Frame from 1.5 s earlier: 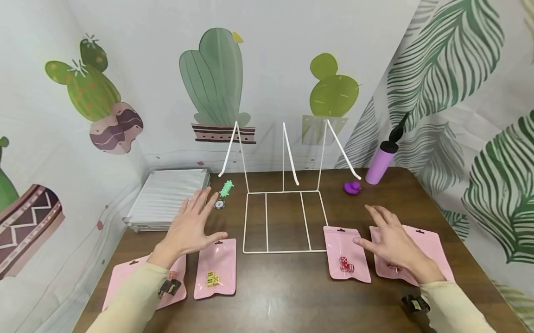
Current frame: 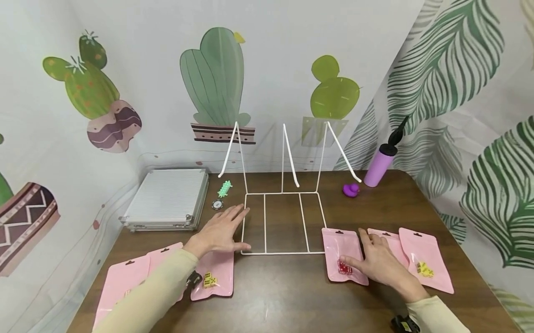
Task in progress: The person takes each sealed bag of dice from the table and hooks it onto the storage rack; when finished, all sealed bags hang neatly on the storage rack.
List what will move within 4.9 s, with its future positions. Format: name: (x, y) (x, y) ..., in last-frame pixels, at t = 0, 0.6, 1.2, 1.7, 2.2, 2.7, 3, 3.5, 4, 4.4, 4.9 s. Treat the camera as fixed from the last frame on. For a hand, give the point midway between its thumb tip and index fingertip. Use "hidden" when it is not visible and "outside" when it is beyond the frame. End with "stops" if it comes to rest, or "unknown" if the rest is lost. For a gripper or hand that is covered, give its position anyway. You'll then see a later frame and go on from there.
pink bag of red dice: (345, 256) (344, 257) (342, 256) (340, 255) (340, 255) (342, 250) (343, 246) (346, 240) (349, 237) (355, 234) (356, 232)
right hand: (353, 244) (350, 248) (349, 249) (348, 246) (349, 246) (351, 242) (352, 236) (355, 227) (361, 227) (370, 227) (372, 226)

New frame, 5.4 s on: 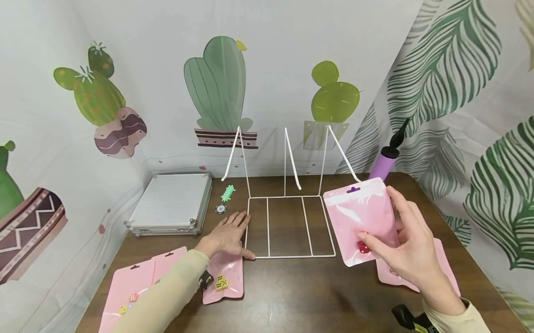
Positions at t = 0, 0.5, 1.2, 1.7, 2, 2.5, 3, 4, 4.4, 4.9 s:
pink bag of red dice: (360, 222) (365, 214) (365, 212) (362, 215) (360, 211) (347, 189) (330, 155) (328, 149) stops
right hand: (375, 214) (380, 209) (379, 208) (376, 209) (373, 204) (357, 181) (339, 148) (344, 155) (353, 168) (364, 186)

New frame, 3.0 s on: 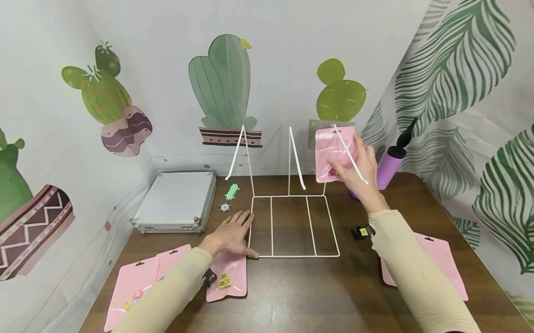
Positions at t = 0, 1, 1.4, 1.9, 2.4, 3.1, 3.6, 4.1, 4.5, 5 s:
pink bag of red dice: (390, 271) (390, 271) (390, 271) (390, 271) (390, 271) (390, 271) (390, 271) (395, 260) stops
right hand: (344, 148) (349, 154) (358, 168) (370, 187) (375, 202) (392, 232) (397, 241) (397, 245) (396, 249) (398, 250)

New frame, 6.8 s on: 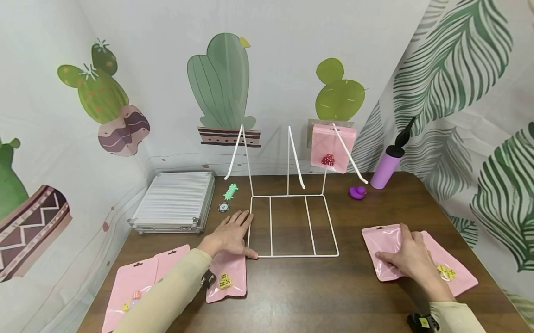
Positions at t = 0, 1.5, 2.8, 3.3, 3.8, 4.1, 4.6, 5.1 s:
pink bag of red dice: (387, 253) (370, 228) (364, 213) (364, 206) (363, 202) (362, 202) (363, 205) (363, 209)
right hand: (393, 241) (379, 213) (380, 202) (379, 195) (376, 189) (375, 189) (379, 192) (379, 196)

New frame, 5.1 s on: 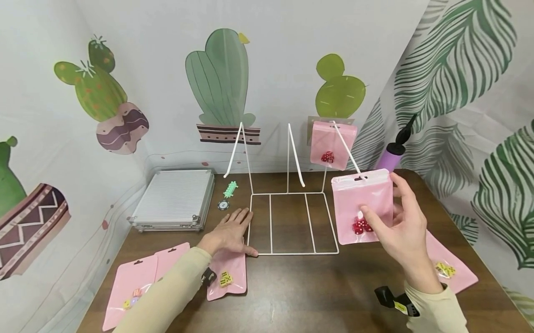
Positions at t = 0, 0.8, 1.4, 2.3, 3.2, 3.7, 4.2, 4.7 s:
pink bag of red dice: (363, 207) (343, 170) (335, 153) (334, 148) stops
right hand: (379, 194) (355, 155) (345, 138) (362, 159) (391, 192) (402, 207) (415, 218) (426, 234)

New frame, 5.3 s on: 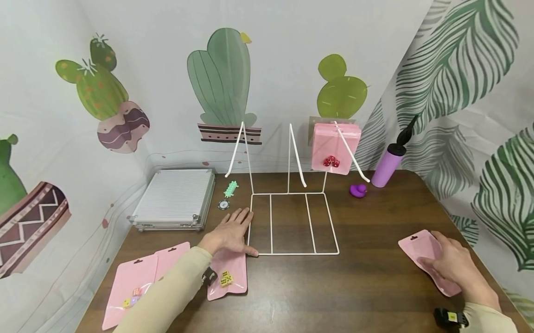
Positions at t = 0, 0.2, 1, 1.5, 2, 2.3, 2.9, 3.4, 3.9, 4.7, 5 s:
pink bag of yellow dice: (431, 262) (431, 263) (429, 263) (421, 258) (412, 253) (403, 251) (375, 244) (353, 237) (335, 231) (324, 217) (314, 210)
right hand: (430, 246) (430, 245) (431, 246) (425, 240) (414, 233) (404, 230) (375, 223) (353, 218) (340, 212) (328, 201) (325, 195)

